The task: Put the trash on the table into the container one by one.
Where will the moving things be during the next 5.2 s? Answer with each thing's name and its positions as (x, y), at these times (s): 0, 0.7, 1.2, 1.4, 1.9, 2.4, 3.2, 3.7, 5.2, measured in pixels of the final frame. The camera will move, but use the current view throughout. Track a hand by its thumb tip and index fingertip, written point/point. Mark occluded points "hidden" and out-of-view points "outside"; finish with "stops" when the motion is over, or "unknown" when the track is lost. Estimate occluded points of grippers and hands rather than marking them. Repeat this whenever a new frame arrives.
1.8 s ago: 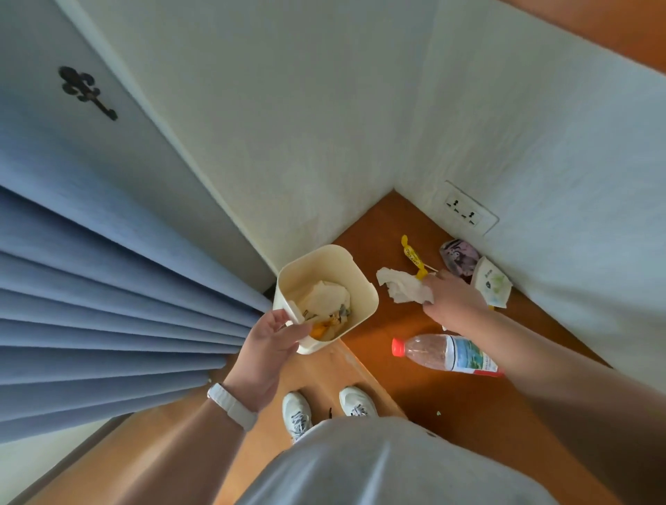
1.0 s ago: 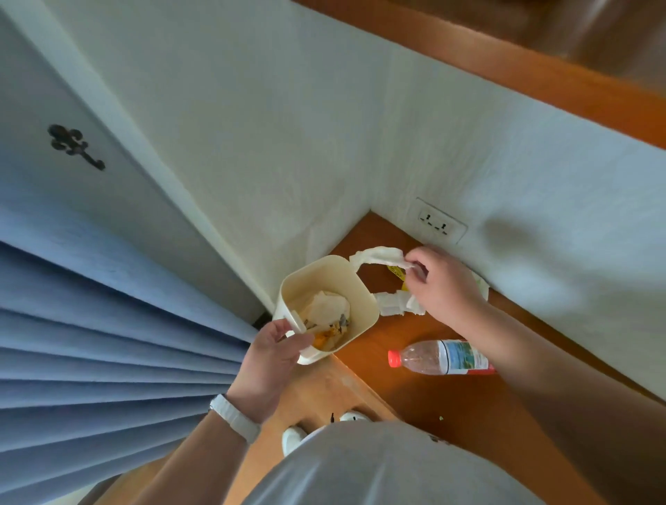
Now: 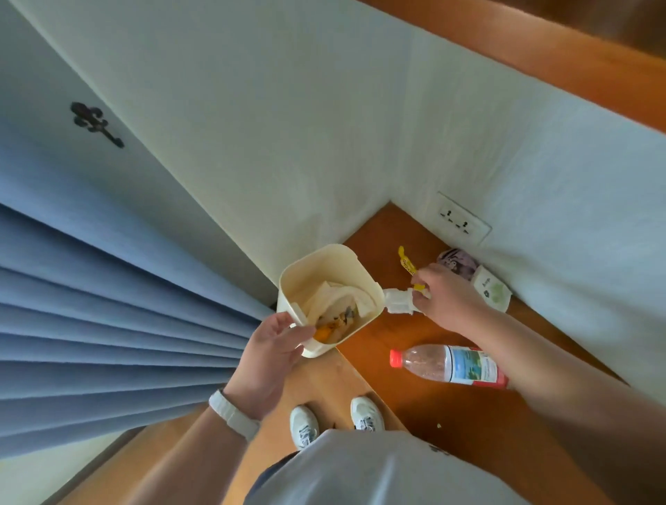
cream plastic container: (331, 298) (327, 307) (336, 322) (332, 322) (334, 305) (338, 301) (332, 315) (360, 299) (352, 309)
small white tissue: (401, 301) (399, 300) (320, 296) (327, 304) (327, 304) (327, 304) (327, 304) (327, 304) hidden
yellow wrapper: (408, 264) (408, 264) (408, 264) (408, 264) (408, 264) (404, 263) (326, 274) (362, 271) (362, 271)
flattened paper cup: (492, 289) (492, 289) (492, 289) (492, 289) (492, 289) (492, 289) (492, 289) (478, 279) (352, 282)
left hand: (311, 331)/(312, 323) (308, 343)/(307, 331) (326, 347)/(322, 333) (322, 347)/(316, 335) (314, 340)/(311, 328) (321, 335)/(315, 324) (316, 336)/(317, 325) (339, 324)/(335, 314) (333, 332)/(333, 323)
right hand: (414, 291)/(413, 280) (409, 300)/(406, 299) (341, 289)/(333, 282) (333, 294)/(325, 276) (413, 274)/(420, 264) (411, 276)/(414, 272) (338, 269)/(337, 268) (464, 276)/(468, 268) (371, 282)/(377, 286)

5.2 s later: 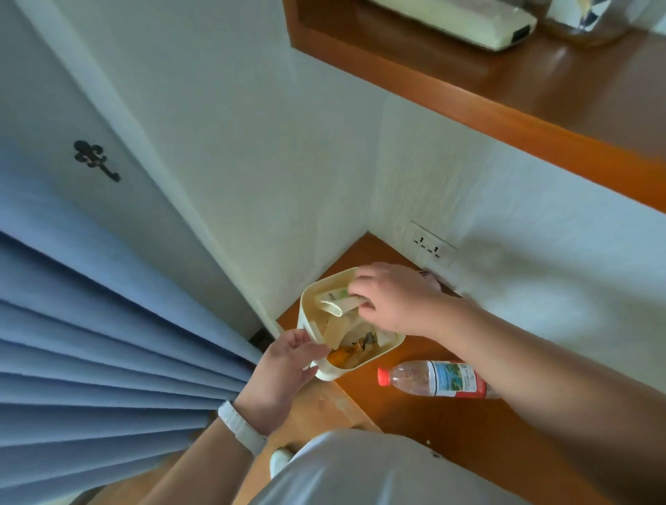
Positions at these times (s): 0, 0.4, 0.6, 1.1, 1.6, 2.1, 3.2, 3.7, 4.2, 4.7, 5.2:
cream plastic container: (343, 326) (329, 339) (332, 333) (342, 317) (339, 312) (342, 309) (368, 322) (378, 324) (373, 331) (360, 323) (387, 319)
flattened paper cup: (342, 301) (309, 320) (372, 307) stops
purple wrapper: (430, 279) (430, 279) (430, 279) (419, 283) (415, 284) (388, 253) (363, 342) stops
orange wrapper: (460, 333) (460, 333) (460, 333) (460, 333) hidden hidden (453, 319) (452, 315) (396, 322) (364, 357) (372, 360)
left hand: (328, 349)/(325, 341) (315, 357)/(313, 349) (314, 355)/(314, 350) (316, 344)/(318, 338) (312, 338)/(316, 331) (317, 332)/(319, 324) (339, 342)/(339, 335) (349, 346)/(350, 339) (350, 353)/(348, 343) (338, 351)/(339, 342) (358, 341)/(357, 331)
right hand: (361, 300)/(366, 303) (323, 306)/(326, 303) (341, 297)/(347, 295) (417, 278)/(425, 274) (423, 296)/(415, 299) (391, 268)/(392, 262) (448, 328)/(458, 324) (457, 326)/(460, 325) (412, 333)/(407, 317) (383, 359)/(373, 352) (479, 328)/(471, 321)

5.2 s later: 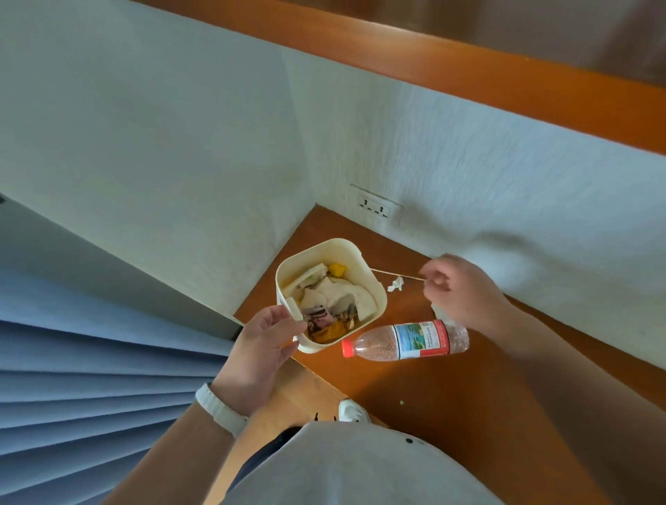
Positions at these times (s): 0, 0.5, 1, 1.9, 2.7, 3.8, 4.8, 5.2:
cream plastic container: (330, 294) (339, 293) (339, 297) (320, 304) (319, 302) (298, 310) (309, 306) (307, 311)
flat white scrap: (438, 311) (445, 310) (425, 270) (297, 338) stops
tiny crumpled paper scrap: (395, 284) (395, 284) (395, 284) (395, 284) (381, 262) hidden hidden hidden
thin wooden stick: (398, 275) (398, 275) (398, 275) (398, 275) (398, 275) (380, 272) (376, 260) (357, 243)
left hand: (301, 323)/(301, 312) (308, 318)/(309, 309) (307, 323)/(306, 314) (291, 335)/(293, 326) (291, 335)/(292, 322) (270, 345)/(273, 335) (280, 338)/(283, 326) (278, 345)/(279, 332)
right hand: (427, 283)/(420, 277) (444, 310)/(453, 307) (427, 269)/(423, 267) (393, 279)/(393, 266) (382, 264)/(381, 260) (396, 277)/(399, 268) (401, 281)/(406, 283) (385, 248)/(380, 243)

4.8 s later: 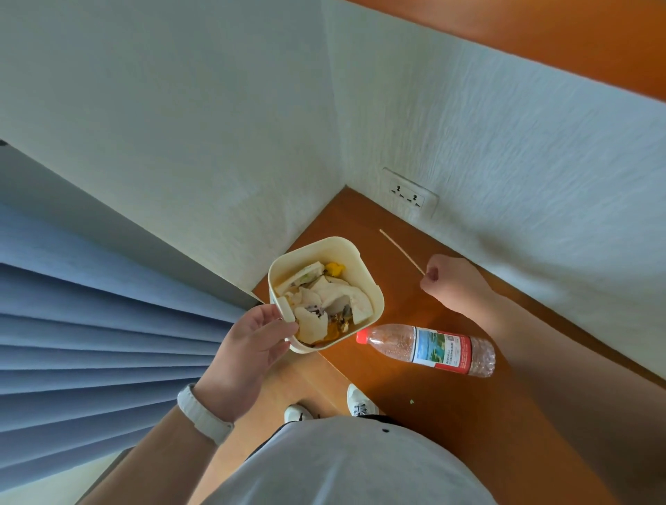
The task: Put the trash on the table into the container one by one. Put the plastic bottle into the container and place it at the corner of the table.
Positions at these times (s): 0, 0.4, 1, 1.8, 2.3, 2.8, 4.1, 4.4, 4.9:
cream plastic container: (326, 294) (323, 299) (306, 324) (332, 289) (331, 285) (310, 299) (332, 247) (341, 224) (342, 192)
plastic bottle with red cap: (428, 348) (428, 348) (428, 348) (417, 344) (466, 280) (326, 242) (309, 220) stops
thin wooden stick: (403, 252) (385, 234) (288, 286) hidden hidden hidden hidden hidden hidden
left hand: (293, 324)/(297, 312) (291, 330)/(293, 317) (289, 338)/(293, 327) (300, 310)/(303, 301) (300, 305)/(302, 295) (296, 307)/(298, 301) (307, 266)/(310, 261) (319, 243)/(322, 243) (334, 212)/(337, 212)
right hand: (427, 276)/(432, 279) (414, 243)/(410, 237) (300, 282)/(294, 274) (416, 363)/(421, 333) (448, 292)/(482, 269) (306, 267)/(328, 221) (359, 262)/(369, 248) (356, 236)/(373, 224) (354, 198)/(368, 186)

